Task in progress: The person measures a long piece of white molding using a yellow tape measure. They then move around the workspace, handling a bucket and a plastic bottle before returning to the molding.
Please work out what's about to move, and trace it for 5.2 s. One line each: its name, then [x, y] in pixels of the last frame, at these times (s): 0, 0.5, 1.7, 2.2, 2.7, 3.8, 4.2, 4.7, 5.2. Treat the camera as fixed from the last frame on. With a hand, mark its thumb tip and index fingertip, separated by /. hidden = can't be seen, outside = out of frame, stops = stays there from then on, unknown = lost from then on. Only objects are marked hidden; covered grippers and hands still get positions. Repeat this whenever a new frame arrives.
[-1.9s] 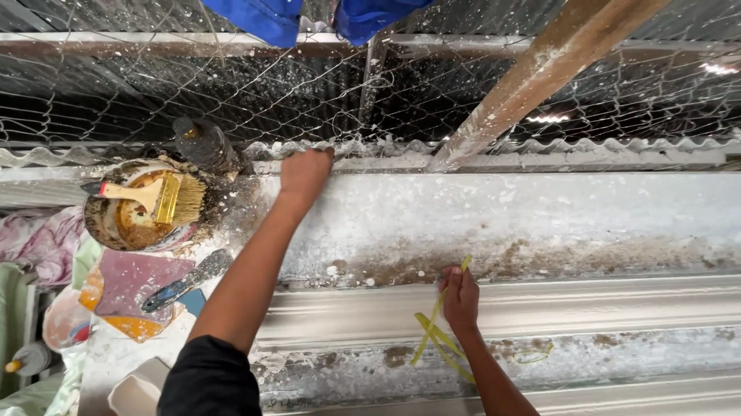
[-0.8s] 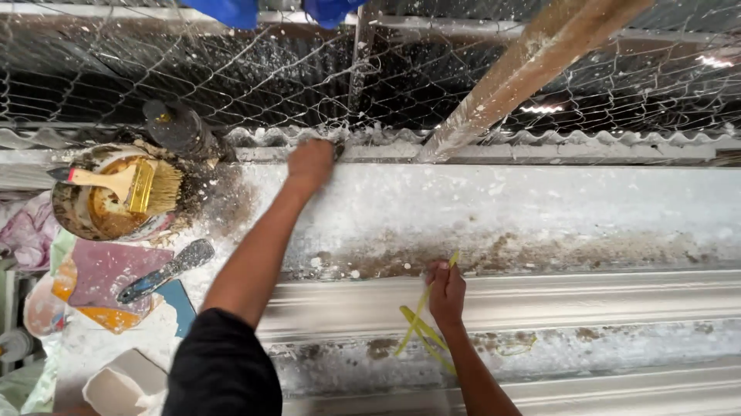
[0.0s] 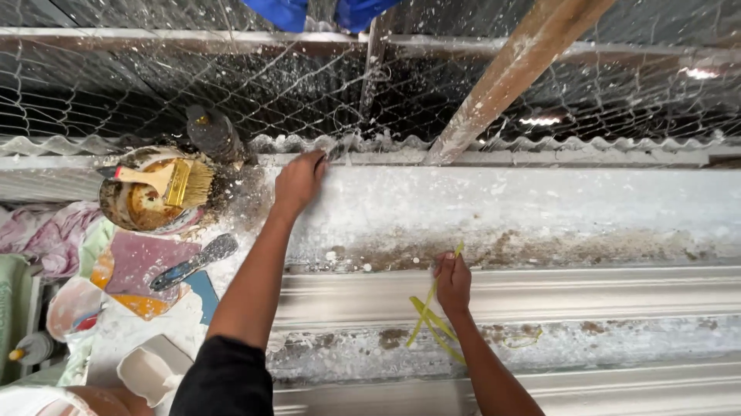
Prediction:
yellow plastic strip: [434, 287] [439, 278] outside outside outside [633, 411] outside outside outside
purple-handled scissors: [331, 155] [217, 266] [220, 326] stops
left hand: [324, 165]/[323, 155] [222, 283]/[216, 265] outside outside outside outside outside [635, 413]/outside outside
right hand: [448, 255]/[438, 262] [461, 244]/[447, 248] [619, 400]/[602, 407] [612, 392]/[591, 398] [614, 395]/[586, 386] outside outside outside outside

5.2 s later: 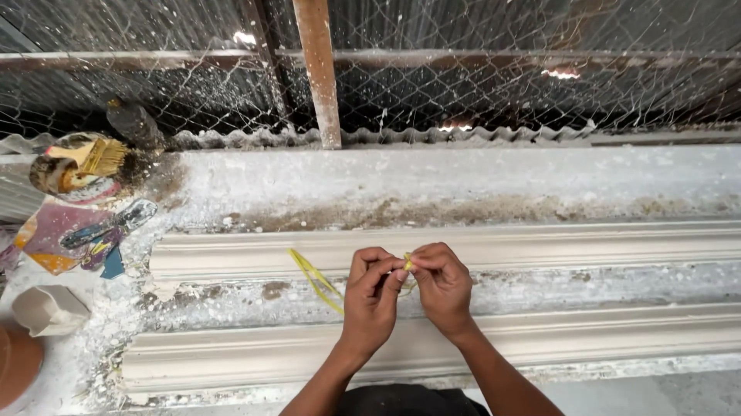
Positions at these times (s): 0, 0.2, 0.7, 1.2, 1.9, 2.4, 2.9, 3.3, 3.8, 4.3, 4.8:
yellow plastic strip: [408, 265] [405, 268] [400, 262] [409, 263] [406, 271] [409, 269] [410, 285] [400, 275] [392, 285] [413, 279] [408, 283]
left hand: [403, 272]/[404, 264] [398, 273]/[401, 266] [402, 269]/[405, 270] [411, 271]/[412, 278] [401, 283]/[406, 281] [398, 281]/[402, 283] [392, 293]/[386, 312] [380, 281]/[390, 282] [380, 279]/[389, 274] [410, 305]/[403, 305] [391, 300]/[393, 302]
right hand: [411, 266]/[414, 263] [409, 265]/[407, 262] [410, 276]/[408, 268] [419, 267]/[420, 265] [407, 290]/[398, 279] [409, 284]/[400, 282] [436, 294]/[433, 300] [433, 283]/[428, 285] [416, 305]/[423, 310] [428, 283]/[429, 284] [424, 290]/[424, 292]

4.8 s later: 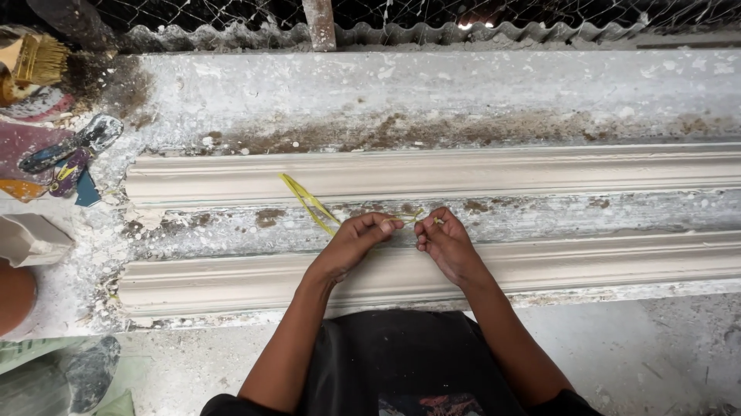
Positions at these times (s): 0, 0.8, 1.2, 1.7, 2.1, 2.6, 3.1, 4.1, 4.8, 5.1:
yellow plastic strip: [317, 205] [317, 205] [318, 207] [439, 277] [405, 209] [423, 218] [424, 240] [418, 188] [422, 215] [415, 272]
left hand: [392, 232]/[395, 233] [384, 240]/[376, 222] [347, 237]/[354, 227] [420, 276]/[425, 269] [393, 229]/[393, 231] [405, 238]/[405, 241] [402, 228]/[392, 214] [394, 222]/[397, 219] [413, 258]/[415, 246] [421, 288]/[422, 289]
right hand: [428, 221]/[428, 222] [412, 225]/[408, 226] [431, 218]/[441, 206] [398, 223]/[376, 229] [429, 201]/[417, 214] [421, 205]/[396, 202] [415, 214]/[400, 222] [402, 220]/[386, 208] [418, 245]/[411, 248] [423, 288]/[411, 282]

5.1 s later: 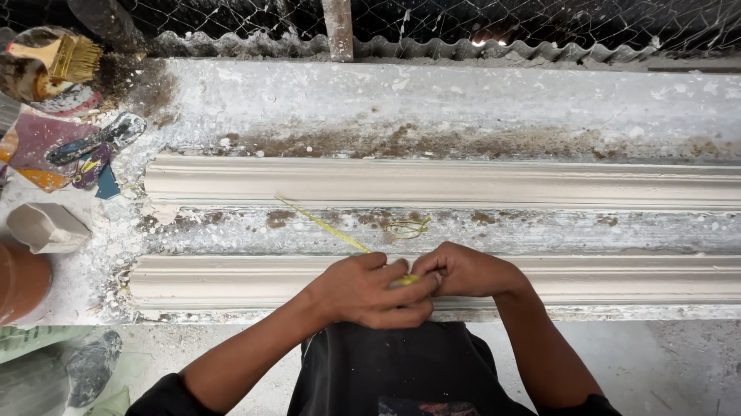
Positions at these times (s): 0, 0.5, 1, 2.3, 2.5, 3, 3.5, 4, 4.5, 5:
yellow plastic strip: [408, 280] [402, 264] [410, 256] [368, 245] [332, 272] [238, 342] [325, 376] [452, 349] [429, 332] [430, 304]
left hand: [418, 300]/[419, 301] [394, 252]/[398, 259] [402, 256]/[402, 256] [353, 247]/[357, 247] [303, 273]/[309, 278] [215, 362]/[230, 365] [324, 415]/[318, 401] [449, 392]/[451, 391] [441, 385]/[445, 370] [432, 366]/[448, 343]
right hand: [421, 301]/[409, 295] [407, 253]/[408, 248] [410, 261]/[424, 254] [380, 246]/[378, 240] [343, 259]/[340, 255] [251, 325]/[246, 324] [334, 347]/[330, 345] [458, 351]/[455, 353] [438, 305]/[431, 306] [427, 273]/[419, 271]

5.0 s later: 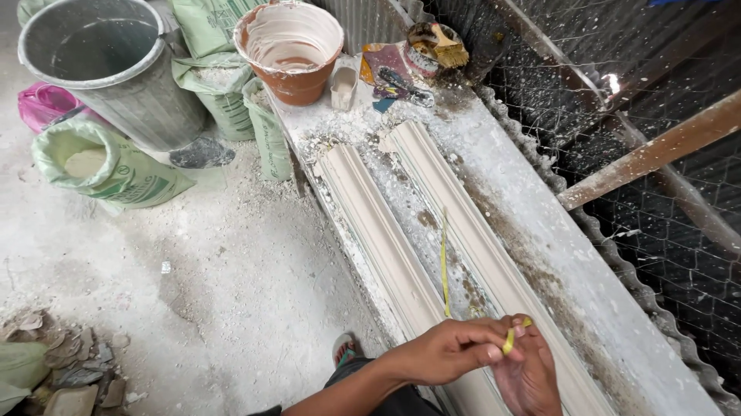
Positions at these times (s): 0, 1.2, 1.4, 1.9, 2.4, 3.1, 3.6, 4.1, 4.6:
yellow plastic strip: [513, 335] [469, 314] [488, 342] [453, 349] [477, 333] hidden hidden hidden hidden
yellow plastic strip: [443, 266] [443, 266] [443, 266] [443, 266] [421, 258] [460, 323] [486, 321] [459, 326] [460, 340]
left hand: [494, 348]/[515, 355] [452, 294]/[447, 287] [465, 330]/[478, 342] [446, 333]/[439, 326] [434, 290]/[439, 282] [463, 343]/[471, 336] [471, 334]/[484, 336] [476, 331]/[475, 344] [468, 329]/[467, 323]
right hand: [517, 328]/[513, 322] [475, 334]/[479, 335] [505, 346]/[503, 346] [458, 365]/[460, 369] [488, 338]/[487, 336] [475, 308]/[461, 301] [504, 303]/[487, 304] [481, 316]/[459, 314] [474, 316]/[458, 324]

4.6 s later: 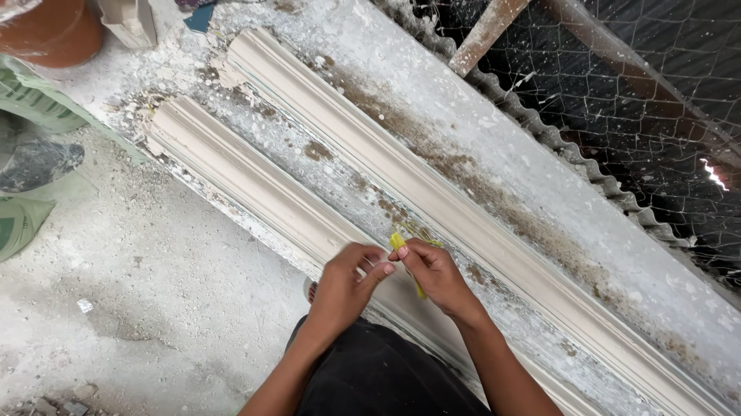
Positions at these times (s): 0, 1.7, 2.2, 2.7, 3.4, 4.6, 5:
yellow plastic strip: [406, 260] [427, 360] hidden hidden outside outside outside
left hand: [397, 273]/[397, 263] [415, 345]/[411, 337] [463, 407]/[478, 369] [491, 383]/[496, 353] [485, 335]/[490, 337] [474, 360]/[477, 352] [473, 371]/[474, 361]
right hand: [402, 250]/[390, 262] [413, 263]/[405, 255] unknown

